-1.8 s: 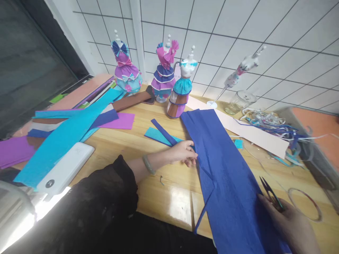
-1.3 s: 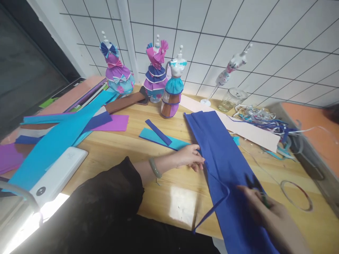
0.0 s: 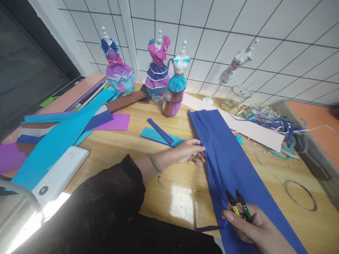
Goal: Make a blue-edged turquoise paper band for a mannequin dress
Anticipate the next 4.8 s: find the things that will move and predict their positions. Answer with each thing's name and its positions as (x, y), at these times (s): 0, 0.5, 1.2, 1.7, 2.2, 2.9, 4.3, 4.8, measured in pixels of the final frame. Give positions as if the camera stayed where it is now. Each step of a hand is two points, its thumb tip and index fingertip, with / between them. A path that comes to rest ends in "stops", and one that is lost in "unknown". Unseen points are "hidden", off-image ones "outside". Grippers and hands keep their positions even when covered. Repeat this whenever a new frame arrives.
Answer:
large dark blue paper sheet: (237, 173) (236, 171) (234, 168) stops
black thread snips with yellow-green grips: (238, 206) (236, 186) (216, 175) (216, 174) (212, 169) (209, 163) (207, 161) (206, 158)
long thin dark blue paper strip: (223, 210) (230, 206) (221, 202) (221, 202) (220, 201) (218, 197) stops
right hand: (222, 209)/(243, 227) (238, 188)/(228, 200) (215, 167)/(210, 180) (214, 165)/(210, 178) (210, 159)/(205, 171) (209, 157)/(204, 169) (207, 156)/(204, 168) (206, 154)/(204, 166)

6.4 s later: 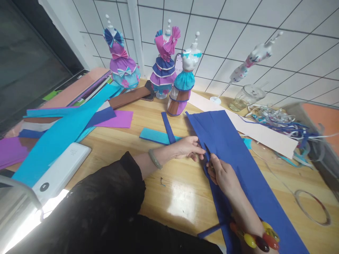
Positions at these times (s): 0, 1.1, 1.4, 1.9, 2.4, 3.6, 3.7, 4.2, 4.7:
black thread snips with yellow-green grips: (209, 157) (208, 155) (207, 153) (207, 153) (207, 151) (206, 151) stops
long thin dark blue paper strip: (224, 204) (218, 195) (218, 193) stops
left hand: (208, 154)/(204, 148) (205, 148)/(201, 144) (205, 148)/(202, 144) (205, 148)/(203, 144) (205, 150)/(203, 145) (202, 140)/(200, 138) (202, 142)/(200, 138) stops
right hand: (210, 153)/(208, 167) (209, 150)/(206, 163) (208, 149)/(206, 161) (208, 150)/(207, 162) (208, 147)/(204, 160) (207, 148)/(206, 161) (207, 149)/(206, 162) (206, 144)/(204, 157) (206, 146)/(204, 158)

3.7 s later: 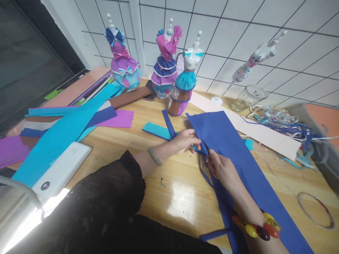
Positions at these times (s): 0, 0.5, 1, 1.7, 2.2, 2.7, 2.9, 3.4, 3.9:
black thread snips with yellow-green grips: (207, 151) (206, 149) (206, 149) (206, 147) (205, 145) (205, 145) (205, 145) (203, 142) (207, 147)
right hand: (209, 149)/(207, 162) (207, 145)/(205, 157) (207, 146)/(205, 159) (207, 144)/(204, 156) (206, 143)/(205, 156) (206, 143)/(206, 157) (207, 144)/(205, 158) (204, 139)/(202, 152) (208, 144)/(208, 159)

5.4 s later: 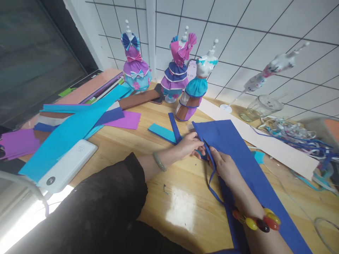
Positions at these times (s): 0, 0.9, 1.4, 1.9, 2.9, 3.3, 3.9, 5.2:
large dark blue paper sheet: (252, 181) (250, 179) (246, 188) (258, 192) (269, 194) (269, 194) (269, 193) (266, 188)
black thread snips with yellow-green grips: (209, 150) (217, 161) (285, 194) (307, 197) (225, 169) (221, 167) (218, 165) (213, 157)
long thin dark blue paper strip: (219, 200) (219, 200) (236, 203) (245, 211) (239, 208) (240, 209) (239, 208) (230, 197)
left hand: (206, 145)/(204, 141) (207, 145)/(203, 142) (206, 146)/(204, 143) (212, 155)/(209, 151) (206, 147)/(203, 146) (207, 150)/(205, 147) (209, 153)/(205, 150) (210, 152)/(206, 145)
right hand: (209, 147)/(212, 163) (213, 166)/(222, 180) (267, 195)/(276, 200) (290, 200)/(296, 196) (215, 171)/(216, 177) (223, 165)/(222, 179) (220, 160)/(225, 178) (215, 152)/(214, 166)

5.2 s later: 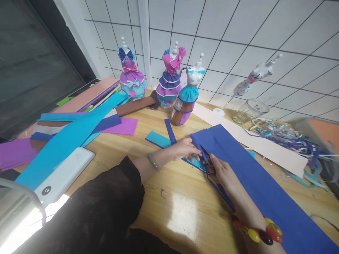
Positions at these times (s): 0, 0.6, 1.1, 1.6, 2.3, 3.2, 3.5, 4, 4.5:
black thread snips with yellow-green grips: (208, 159) (207, 158) (207, 158) (208, 157) (207, 155) (206, 153) (206, 153) (204, 149) (203, 149)
long thin dark blue paper strip: (226, 198) (225, 199) (225, 199) (225, 199) (224, 198) (222, 196) (222, 196) (220, 195) (219, 194)
left hand: (205, 154)/(201, 148) (205, 155)/(201, 149) (205, 155)/(201, 149) (201, 148)/(199, 146) stops
right hand: (210, 154)/(210, 168) (208, 155)/(212, 168) (209, 155)/(211, 169) (209, 155)/(213, 168) (208, 153)/(212, 166) (207, 151)/(210, 165) (207, 151)/(208, 164) (205, 148)/(205, 160) (204, 147)/(206, 159)

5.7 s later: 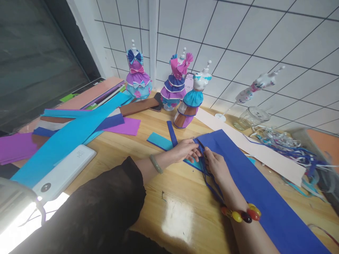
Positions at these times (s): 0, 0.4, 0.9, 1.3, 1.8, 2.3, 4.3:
large dark blue paper sheet: (258, 190) (259, 190) (259, 190) (259, 189) (258, 190) (255, 195) (253, 206)
black thread snips with yellow-green grips: (203, 148) (203, 148) (202, 148) (202, 147) (209, 144) (250, 163) (256, 175)
long thin dark blue paper strip: (217, 197) (217, 196) (217, 195) (217, 194) (218, 194) (222, 196) (229, 200)
left hand: (199, 146)/(197, 148) (199, 146)/(197, 148) (199, 147)/(197, 148) (199, 146)/(197, 148) (200, 146)/(197, 148) (203, 146)/(200, 147) (200, 204)/(196, 214)
right hand: (205, 147)/(204, 159) (204, 147)/(203, 159) (203, 146)/(204, 159) (202, 145)/(202, 156) (212, 144)/(207, 155) (248, 169)/(249, 170) (293, 209)/(309, 208)

